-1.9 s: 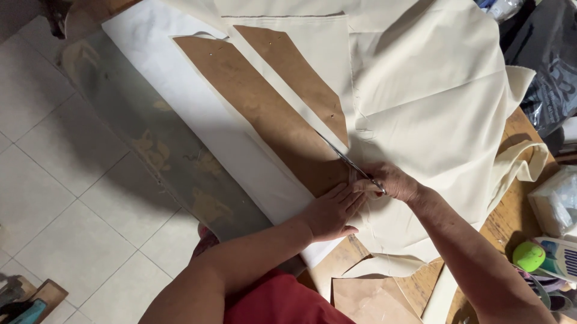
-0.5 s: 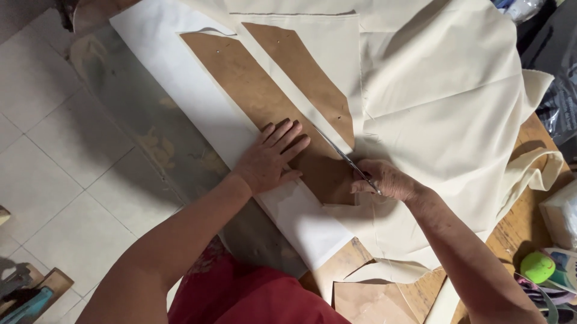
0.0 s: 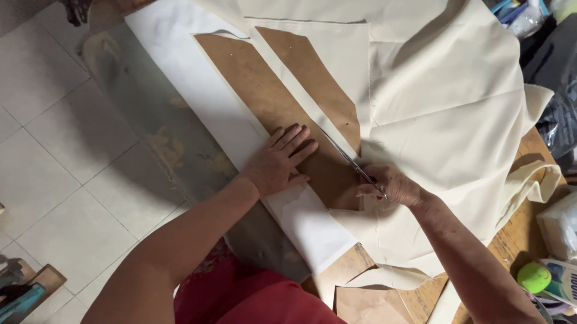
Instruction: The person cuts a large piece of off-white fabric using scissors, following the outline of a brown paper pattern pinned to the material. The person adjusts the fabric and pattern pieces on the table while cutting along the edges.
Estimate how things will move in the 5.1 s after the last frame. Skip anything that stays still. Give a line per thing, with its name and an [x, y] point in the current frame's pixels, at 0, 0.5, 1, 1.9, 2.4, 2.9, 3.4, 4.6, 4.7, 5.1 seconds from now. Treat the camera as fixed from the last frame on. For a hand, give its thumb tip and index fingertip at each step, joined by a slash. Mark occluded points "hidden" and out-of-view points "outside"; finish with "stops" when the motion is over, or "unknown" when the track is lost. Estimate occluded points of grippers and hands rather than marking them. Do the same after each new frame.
metal scissors: [357, 167] [356, 165] [355, 161] [350, 159] [350, 158] [346, 154] [342, 151] [336, 144] stops
left hand: [309, 178]/[318, 144] [309, 180]/[313, 141] [312, 182]/[301, 149] stops
right hand: [355, 195]/[366, 188] [350, 190]/[359, 187] [349, 186]/[355, 177] [348, 181]/[357, 177] [345, 178]/[355, 172] [339, 177]/[350, 169] [334, 173]/[345, 166] [327, 165]/[341, 159] stops

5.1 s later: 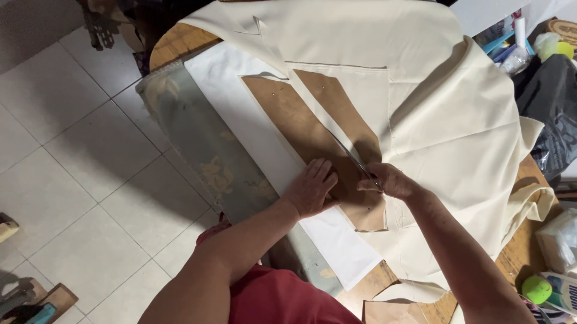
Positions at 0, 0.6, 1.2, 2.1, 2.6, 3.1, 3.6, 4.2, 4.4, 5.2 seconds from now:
metal scissors: [363, 169] [358, 164] [358, 161] [352, 153] [351, 152] [350, 149] [348, 147] [346, 145] [339, 141] [338, 139]
left hand: [340, 205]/[335, 177] [340, 200]/[332, 177] [304, 158]/[296, 144] [304, 156]/[297, 143] [303, 156]/[295, 146] stops
right hand: [355, 189]/[367, 185] [355, 184]/[367, 182] [354, 181]/[363, 177] [351, 176]/[359, 172] [348, 172]/[356, 166] [349, 170]/[356, 166] [347, 169]/[357, 166] [342, 165]/[354, 164] [335, 161]/[347, 158] [331, 157]/[346, 158]

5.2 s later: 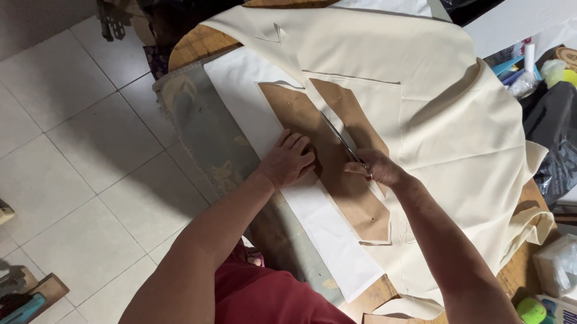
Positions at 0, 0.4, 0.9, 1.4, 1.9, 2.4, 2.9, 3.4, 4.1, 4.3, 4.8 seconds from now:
metal scissors: [351, 152] [350, 151] [349, 149] [347, 146] [344, 143] [339, 136] [337, 133] [337, 129] [333, 125] [331, 123] [329, 120]
right hand: [343, 169]/[358, 171] [340, 170]/[355, 169] [340, 167]/[357, 168] [337, 163]/[354, 165] [339, 157]/[354, 159] [332, 155]/[348, 156] [329, 153]/[346, 153] [328, 150]/[345, 151] [325, 145]/[341, 144] [324, 143]/[340, 143] [320, 139]/[336, 140]

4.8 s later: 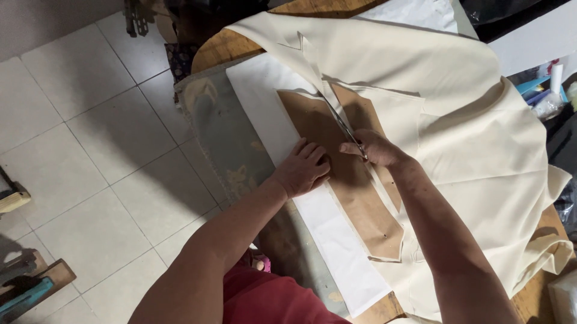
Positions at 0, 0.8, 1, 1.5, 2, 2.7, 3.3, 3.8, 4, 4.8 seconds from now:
metal scissors: [347, 131] [346, 128] [346, 128] [344, 123] [342, 120] [339, 115] [415, 231] [392, 276] [367, 275] outside
long brown paper pattern pinned to fabric: [343, 169] [343, 169] [343, 169] [343, 169] [343, 169] [343, 169] [347, 171] [352, 183] [363, 226] outside
left hand: [330, 175]/[325, 168] [330, 175]/[327, 165] [331, 174]/[327, 165] [330, 175]/[326, 165] [329, 174]/[325, 164] [329, 175]/[326, 162] [311, 116]/[301, 88] [298, 126]/[288, 113] [316, 198]/[316, 191] outside
right hand: [336, 150]/[352, 151] [340, 144]/[355, 145] [337, 148]/[352, 147] [337, 140]/[354, 140] [333, 136]/[349, 137] [329, 129]/[346, 130] [390, 234]/[398, 243] [368, 268]/[365, 272] [353, 274]/[337, 269] outside

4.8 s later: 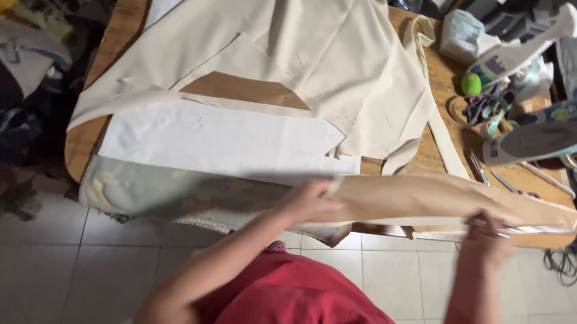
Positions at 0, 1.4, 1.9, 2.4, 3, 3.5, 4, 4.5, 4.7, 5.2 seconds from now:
metal scissors: [505, 231] [373, 145] [419, 147] [390, 185] [343, 155] [341, 149] stops
large off-white fabric: [298, 54] [276, 47] [269, 55] [270, 86] [272, 83] [268, 85] [276, 87] stops
long brown paper pattern pinned to fabric: [419, 198] [454, 206] stops
small trapezoid brown paper pattern: [248, 90] [248, 90] [243, 100] [237, 138] [231, 137] stops
left hand: [343, 206]/[330, 208] [106, 100]/[113, 108] [99, 121]/[94, 150] [97, 175]/[92, 189] [176, 166]/[163, 148] [128, 208]/[119, 200] [268, 147]/[275, 129] [268, 149]/[276, 129] [267, 152]/[275, 131] [268, 153]/[271, 131]
right hand: [475, 214]/[480, 220] [373, 149]/[374, 151] [388, 163]/[396, 156] [377, 203]/[382, 200] [331, 172]/[344, 168] [335, 171]/[352, 162] [282, 148]/[289, 148] [304, 161]/[312, 162] [312, 157]/[317, 156] [309, 151]/[309, 148]

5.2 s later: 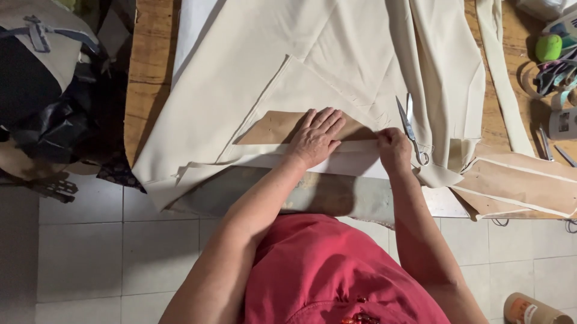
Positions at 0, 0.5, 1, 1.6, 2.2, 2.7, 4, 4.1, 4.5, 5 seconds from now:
small trapezoid brown paper pattern: [301, 128] [301, 128] [301, 128] [301, 128] [301, 128] [301, 128] [301, 128] [301, 128] [311, 128] [314, 130]
left hand: [341, 143]/[345, 119] [342, 148]/[341, 125] [338, 149]/[342, 136] [274, 151]/[279, 139] [278, 159]/[280, 138] [270, 162]/[274, 135] [280, 160]/[284, 139] [280, 156]/[283, 138] [272, 145]/[272, 133] [268, 135]/[260, 123]
right hand: [380, 137]/[379, 133] [375, 142]/[373, 138] [375, 143]/[376, 141] [334, 132]/[336, 126] [268, 130]/[271, 130] [263, 130]/[270, 136] [372, 104]/[375, 103] [375, 106]/[376, 103] [365, 145]/[377, 134] [366, 143]/[372, 138]

